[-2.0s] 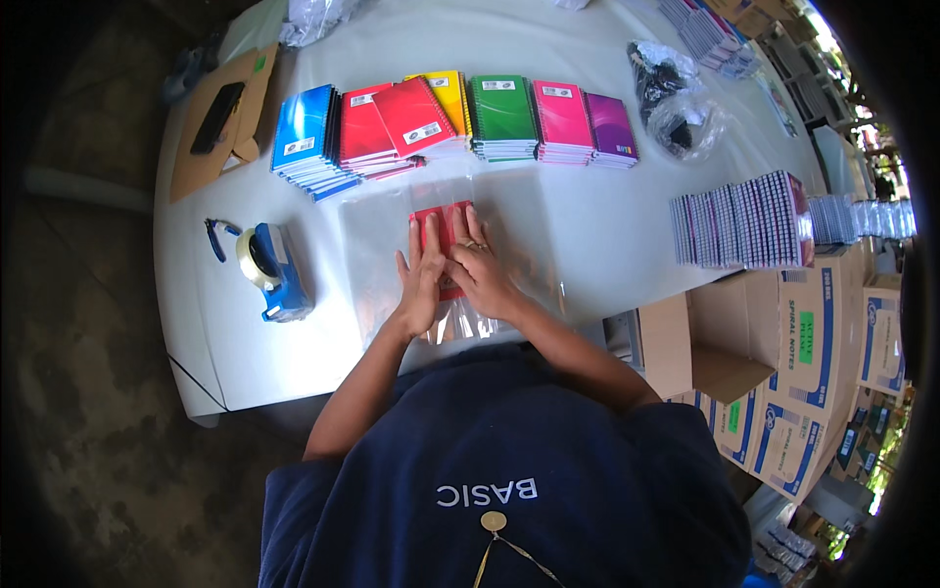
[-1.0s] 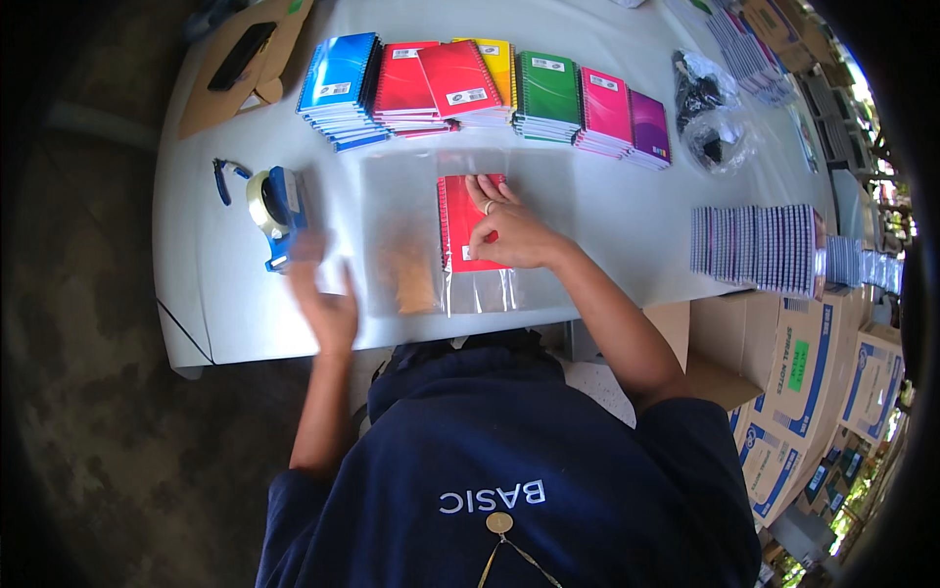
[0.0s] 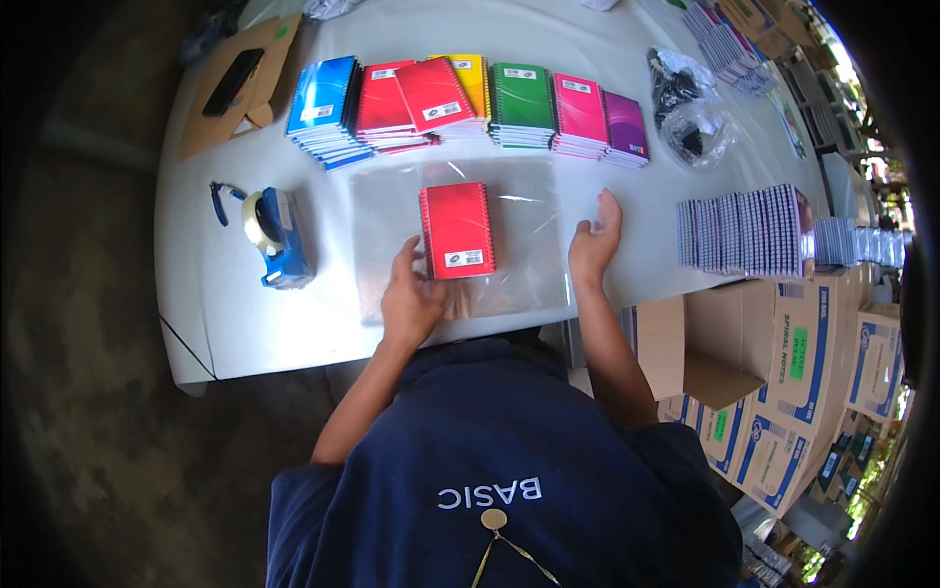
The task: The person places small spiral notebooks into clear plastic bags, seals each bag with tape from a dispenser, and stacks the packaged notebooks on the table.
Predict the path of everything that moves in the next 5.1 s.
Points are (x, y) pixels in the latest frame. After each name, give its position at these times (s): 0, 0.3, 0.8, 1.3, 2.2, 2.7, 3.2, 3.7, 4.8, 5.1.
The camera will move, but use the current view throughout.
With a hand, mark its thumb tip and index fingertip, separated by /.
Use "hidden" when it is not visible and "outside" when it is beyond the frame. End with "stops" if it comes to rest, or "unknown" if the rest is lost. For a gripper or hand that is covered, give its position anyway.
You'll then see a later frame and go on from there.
red spiral notebook: (457, 231) (453, 231) (450, 71) (422, 94) stops
blue spiral notebook: (322, 94) (322, 94) (322, 94) (324, 90) (463, 236) (461, 234) (459, 231) (457, 229) stops
left hand: (443, 279)/(417, 242) (358, 278)/(343, 274) (352, 216)/(324, 195) (314, 126)/(313, 109) (450, 241)/(437, 230) (470, 278)/(431, 217) (466, 279)/(449, 234) (457, 253)/(438, 259) (436, 231)/(417, 194) (437, 230)/(420, 190)
right hand: (590, 219)/(599, 196) (482, 240)/(492, 231) (469, 79)/(478, 80) (529, 180)/(539, 161) (475, 239)/(481, 204) (465, 283)/(482, 210) (452, 280)/(472, 226) (450, 241)/(474, 255) (469, 229)/(488, 195) (472, 241)/(465, 199)

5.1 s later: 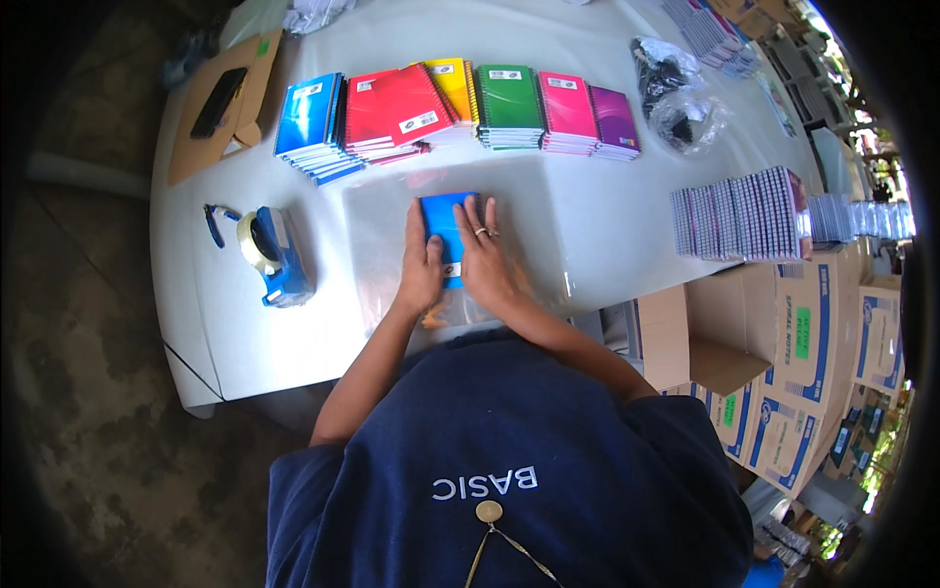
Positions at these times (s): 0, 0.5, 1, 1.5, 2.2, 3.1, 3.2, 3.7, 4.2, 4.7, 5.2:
clear plastic wrapper: (458, 247) (458, 247) (458, 247) (459, 245) (466, 249) (459, 262) (457, 263) (457, 268) (453, 270) (446, 274) (454, 275)
left hand: (433, 238)/(413, 199) (439, 251)/(407, 202) (376, 248)/(344, 233) (387, 242)/(365, 222) (428, 259)/(419, 264) (457, 254)/(439, 206) (458, 252)/(439, 204) (482, 338)/(481, 296) (268, 282)/(274, 282) (282, 329)/(288, 333) (454, 240)/(418, 241)
right hand: (469, 247)/(460, 205) (471, 237)/(477, 200) (494, 233)/(503, 206) (498, 243)/(514, 218) (489, 236)/(497, 238) (458, 251)/(462, 254) (456, 253)/(461, 254) (455, 261)/(466, 267) (466, 272)/(461, 263) (463, 275)/(446, 201) (453, 279)/(437, 199)

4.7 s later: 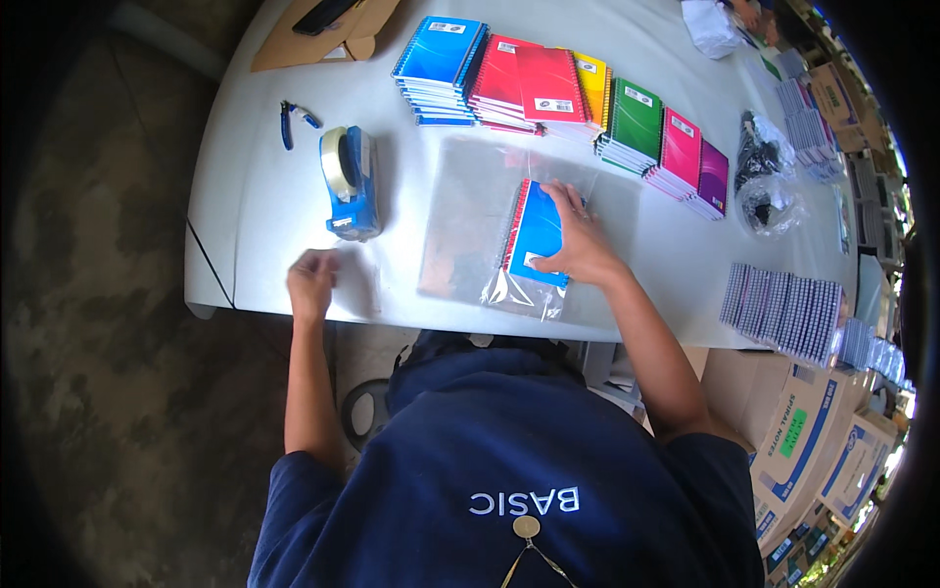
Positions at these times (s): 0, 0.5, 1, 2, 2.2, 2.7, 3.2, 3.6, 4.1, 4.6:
stack of small spiral notebooks: (540, 232) (538, 236) (541, 232) (576, 206) (571, 204) (565, 208) (559, 207) (565, 205) (557, 206) (565, 208)
clear plastic wrapper: (535, 259) (530, 261) (538, 248) (578, 200) (572, 199) (557, 216) (551, 216) (558, 214) (551, 209) (563, 208)
left hand: (326, 253)/(330, 259) (539, 229)/(501, 215) (538, 200)/(513, 175) (568, 198)/(538, 126) (571, 179)/(578, 149) (501, 222)/(513, 207) (326, 208)/(342, 210) (352, 181)/(368, 192) (545, 226)/(532, 251) (516, 225)/(502, 182)
right hand: (537, 265)/(546, 188) (525, 265)/(538, 183) (538, 231)/(583, 205) (553, 238)/(561, 206) (555, 232)/(556, 203) (560, 229)/(584, 203) (567, 226)/(587, 203) (568, 225)/(590, 200) (565, 235)/(558, 205) (586, 246)/(619, 170)

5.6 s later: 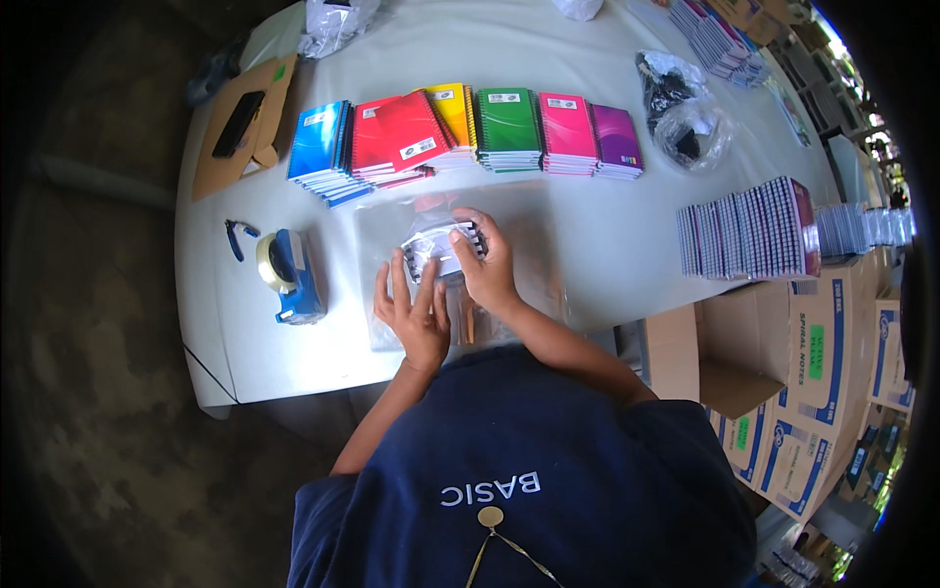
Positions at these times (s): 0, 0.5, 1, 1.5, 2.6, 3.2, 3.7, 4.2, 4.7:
blue spiral notebook: hidden hidden hidden hidden hidden hidden (438, 276) (438, 274) (453, 294)
left hand: (437, 284)/(424, 257) (450, 293)/(395, 235) (433, 244)/(438, 231) (360, 285)/(359, 267) (439, 265)/(450, 294) (405, 302)/(392, 309) (284, 296)/(296, 302) (275, 334)/(278, 336) (457, 263)/(466, 288)
right hand: (452, 237)/(459, 213) (440, 300)/(438, 256) (444, 280)/(432, 254) (455, 272)/(455, 232) (457, 278)/(453, 247) (464, 282)/(438, 255) (464, 268)/(444, 242) (462, 267)/(445, 229) (467, 267)/(452, 232)

